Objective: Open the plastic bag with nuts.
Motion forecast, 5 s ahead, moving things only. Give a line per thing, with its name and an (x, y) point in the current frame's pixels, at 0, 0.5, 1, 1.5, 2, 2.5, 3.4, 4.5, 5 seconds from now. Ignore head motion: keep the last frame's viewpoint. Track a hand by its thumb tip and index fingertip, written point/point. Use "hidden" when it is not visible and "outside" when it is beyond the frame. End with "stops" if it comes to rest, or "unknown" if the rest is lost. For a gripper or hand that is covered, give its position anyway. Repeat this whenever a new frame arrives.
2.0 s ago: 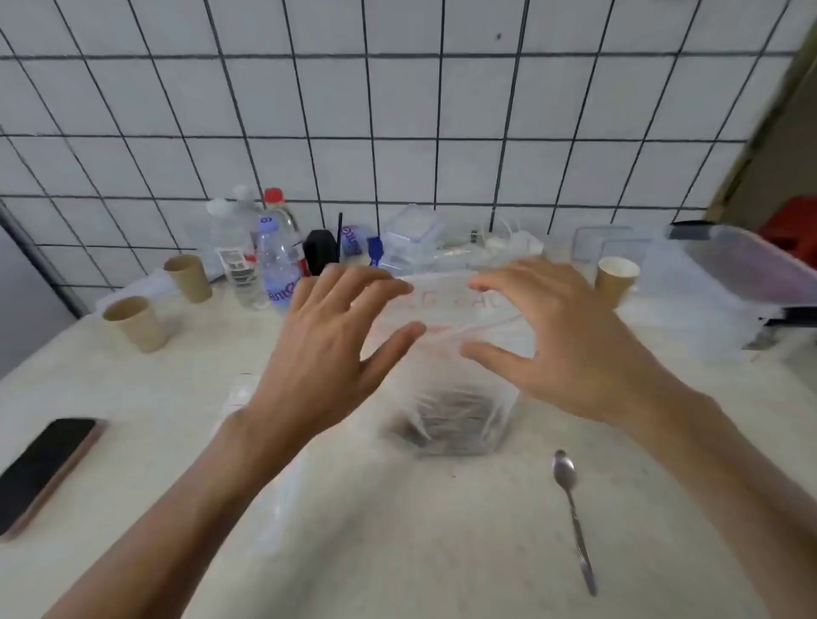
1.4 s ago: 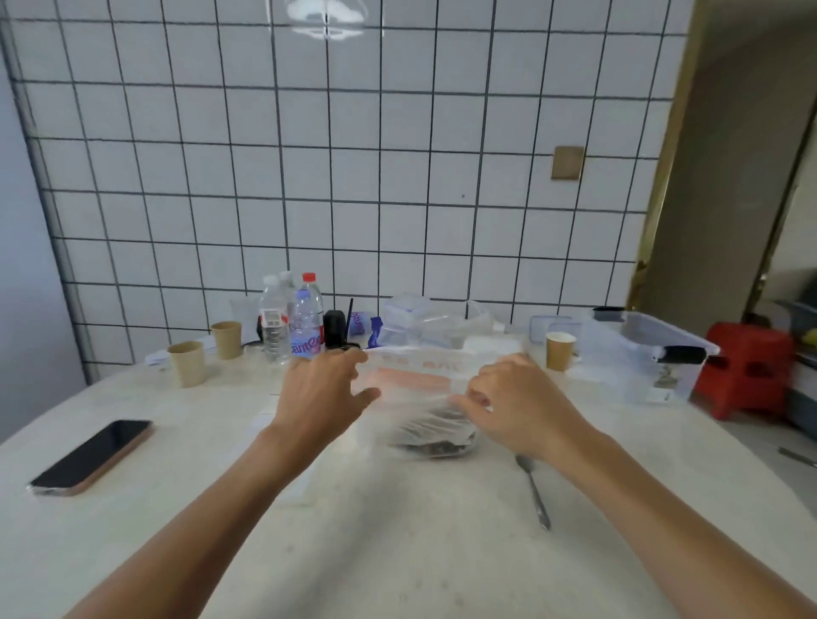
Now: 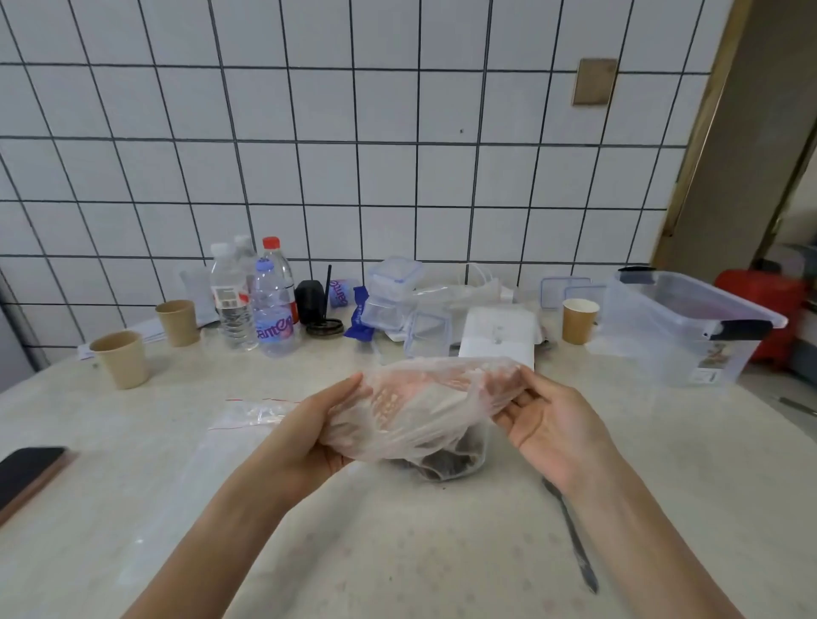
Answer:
translucent plastic bag of mixed nuts with red print: (428, 416) (429, 425) (428, 421) (419, 428) (439, 422) (424, 424) (422, 438) (417, 427) (428, 418)
left hand: (367, 380)/(386, 391) (360, 380)/(367, 391) (348, 376)/(376, 370) (334, 425)/(350, 427) (351, 397)/(362, 385) (375, 385)/(343, 371) (375, 402)/(396, 403) (358, 414)/(370, 423) (360, 413)/(382, 405)
right hand: (514, 366)/(497, 361) (486, 387)/(478, 389) (499, 367)/(488, 385) (500, 404)/(483, 415) (516, 397)/(508, 383) (459, 377)/(479, 365) (465, 383)/(473, 422) (479, 426)/(470, 437) (494, 406)/(475, 392)

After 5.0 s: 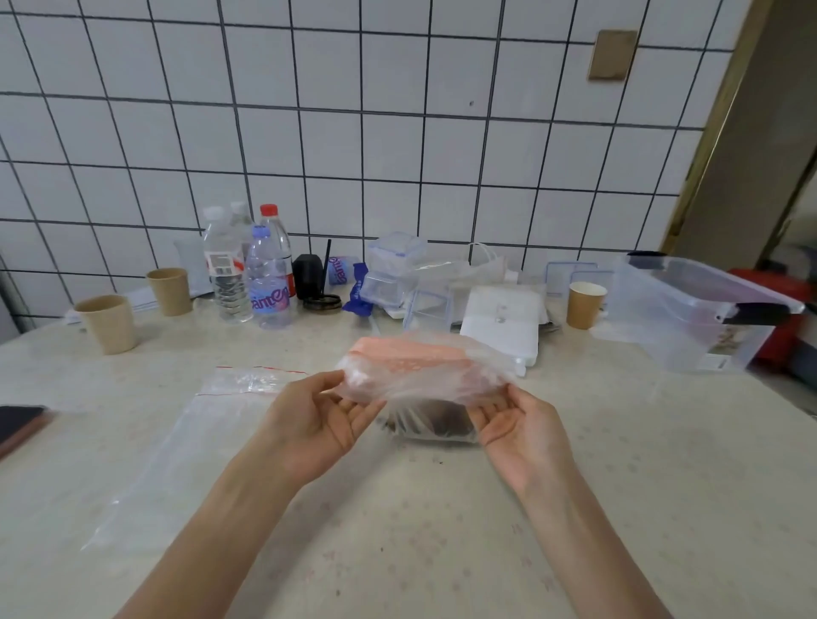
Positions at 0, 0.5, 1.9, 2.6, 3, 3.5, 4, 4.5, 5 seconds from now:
translucent plastic bag of mixed nuts with red print: (428, 385) (423, 396) (417, 419) (408, 414) (403, 429) (406, 436) (405, 444) (407, 371) (399, 388)
left hand: (355, 377)/(379, 372) (359, 364)/(371, 363) (357, 394)/(360, 402) (360, 369)/(363, 388) (360, 378)/(372, 394) (357, 394)/(370, 402) (365, 392)/(346, 395) (360, 341)/(349, 346) (358, 360)/(340, 354)
right hand: (497, 378)/(478, 362) (476, 365)/(477, 357) (474, 414)/(466, 415) (465, 376)/(449, 377) (466, 370)/(446, 392) (469, 392)/(455, 400) (456, 399)/(465, 402) (464, 340)/(478, 363) (459, 359)/(473, 372)

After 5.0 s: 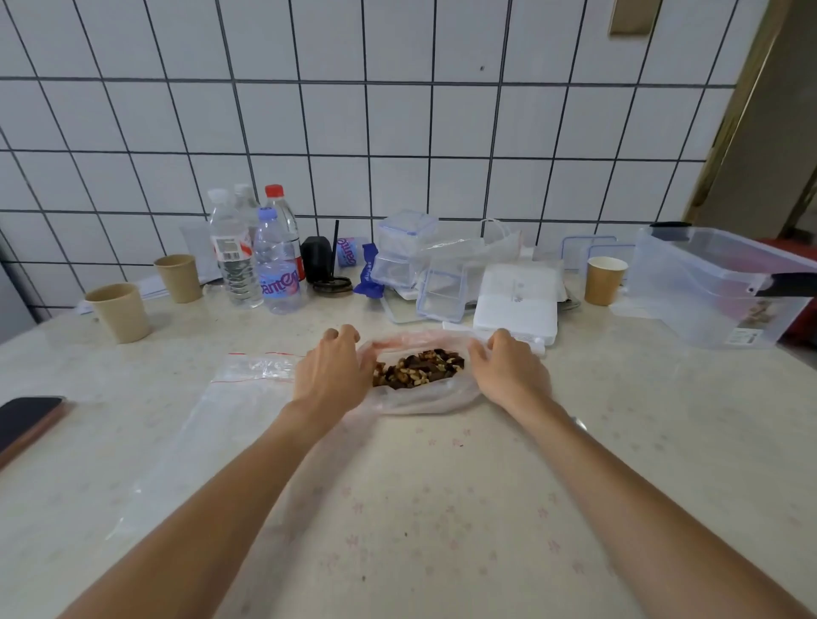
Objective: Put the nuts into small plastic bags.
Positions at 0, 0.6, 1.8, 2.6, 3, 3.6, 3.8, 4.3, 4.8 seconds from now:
translucent plastic bag of mixed nuts with red print: (419, 373) (437, 386) stops
small clear zip bag: (217, 434) (264, 438) (444, 436) (412, 454) (418, 430) (446, 407) (442, 406) (438, 400) (430, 403)
left hand: (372, 344)/(354, 338) (247, 408)/(251, 411) (350, 332)/(356, 344) (416, 393)/(389, 393) (391, 370)/(366, 376) (398, 371)/(416, 372) (396, 366)/(408, 380) (392, 363)/(415, 356) (405, 389)/(396, 392)
right hand: (477, 340)/(491, 353) (422, 440)/(426, 429) (471, 382)/(455, 376) (417, 411)/(427, 394) (479, 371)/(490, 382) (481, 363)/(473, 372) (487, 370)/(504, 394) (476, 369)/(451, 365) (456, 389)/(463, 409)

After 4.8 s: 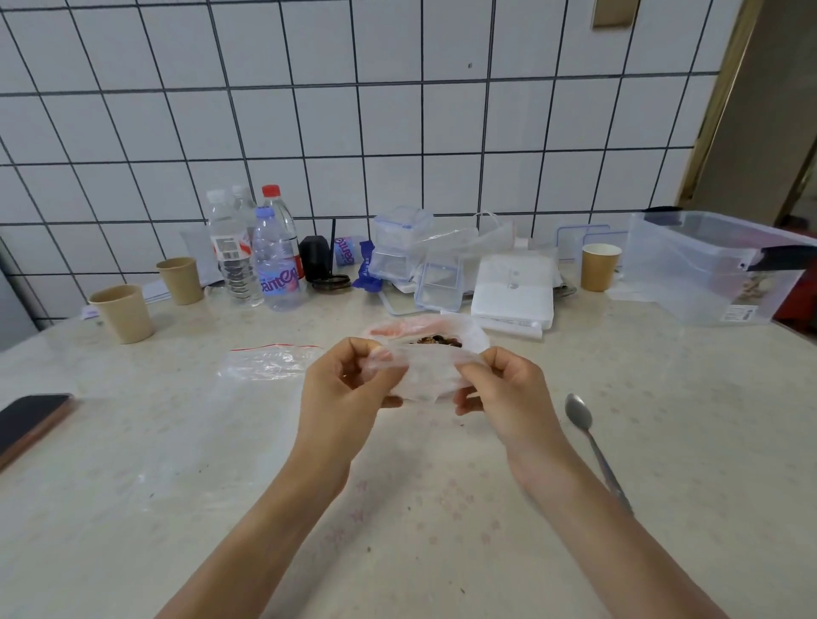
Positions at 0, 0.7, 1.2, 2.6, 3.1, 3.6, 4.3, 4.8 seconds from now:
small clear zip bag: (428, 374) (433, 357) (430, 367) (437, 359) (432, 363) (424, 384) (424, 431) (424, 442)
left hand: (404, 366)/(395, 366) (389, 353)/(394, 338) (379, 356)/(408, 341) (402, 353)/(419, 344) (404, 357)/(421, 341) (379, 369)/(364, 363) (440, 450)/(418, 407) (437, 469)/(404, 427)
right hand: (454, 364)/(461, 385) (481, 353)/(477, 346) (480, 348)/(448, 340) (477, 347)/(463, 351) (457, 364)/(438, 351) (472, 377)/(483, 369) (453, 411)/(426, 406) (439, 451)/(429, 430)

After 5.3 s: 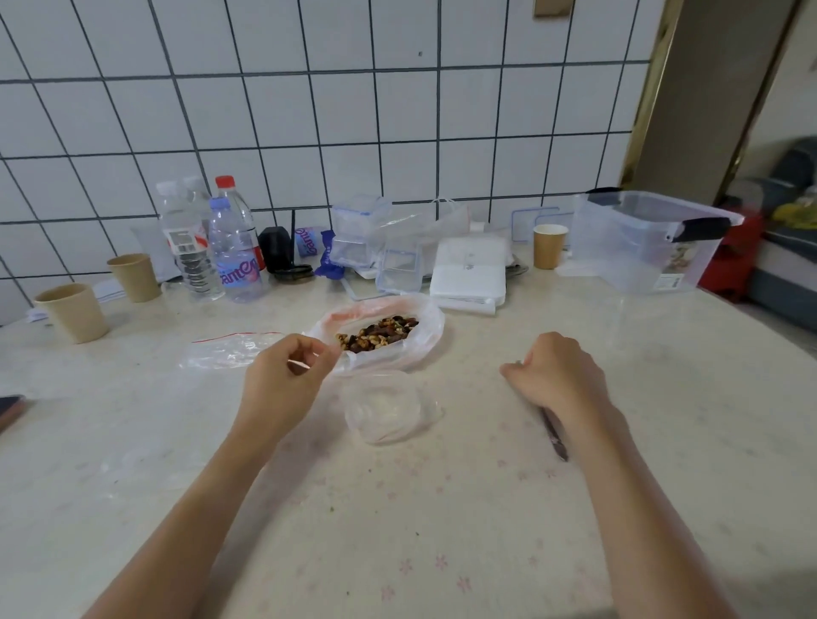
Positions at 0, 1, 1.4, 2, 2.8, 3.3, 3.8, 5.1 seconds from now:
metal spoon: (546, 419) (416, 319) (402, 314) (424, 310) (427, 306) (421, 329) (414, 328) (429, 399)
left hand: (338, 345)/(330, 357) (332, 333)/(320, 320) (351, 320)/(327, 313) (353, 297)/(358, 297) (363, 296)/(365, 290) (366, 300)/(369, 292) (359, 298)/(361, 292) (368, 406)/(368, 387)
right hand: (513, 366)/(532, 375) (428, 324)/(423, 326) (409, 320)/(412, 321) (443, 298)/(432, 313) (429, 306)/(426, 330) (431, 327)/(417, 332) (425, 326)/(412, 329) (442, 397)/(427, 409)

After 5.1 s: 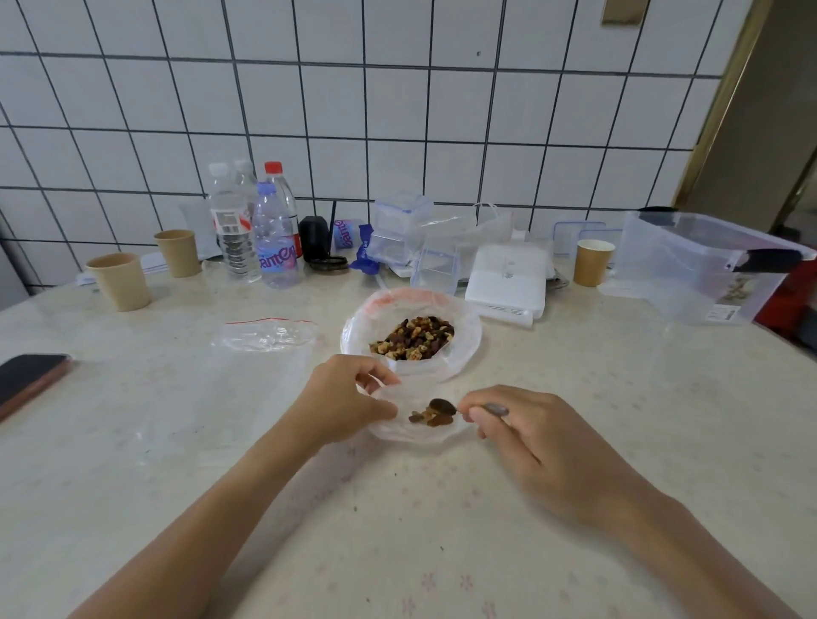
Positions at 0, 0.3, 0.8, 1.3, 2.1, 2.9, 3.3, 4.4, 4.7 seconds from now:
metal spoon: (470, 410) (476, 384) (463, 321) (452, 331) (449, 340) (456, 316) (485, 379) (460, 320) (454, 337)
left hand: (395, 407)/(397, 387) (406, 378)/(399, 387) (373, 315)/(340, 301) (377, 323)/(377, 323) (379, 314)/(381, 306) (374, 314)/(361, 298) (408, 394)/(401, 389) (355, 336)/(331, 338) (372, 347)/(355, 339)
right hand: (479, 408)/(459, 418) (502, 368)/(478, 382) (484, 300)/(471, 320) (470, 315)/(454, 330) (460, 334)/(447, 337) (483, 308)/(465, 314) (517, 363)/(495, 374) (484, 296)/(468, 320) (464, 318)/(453, 346)

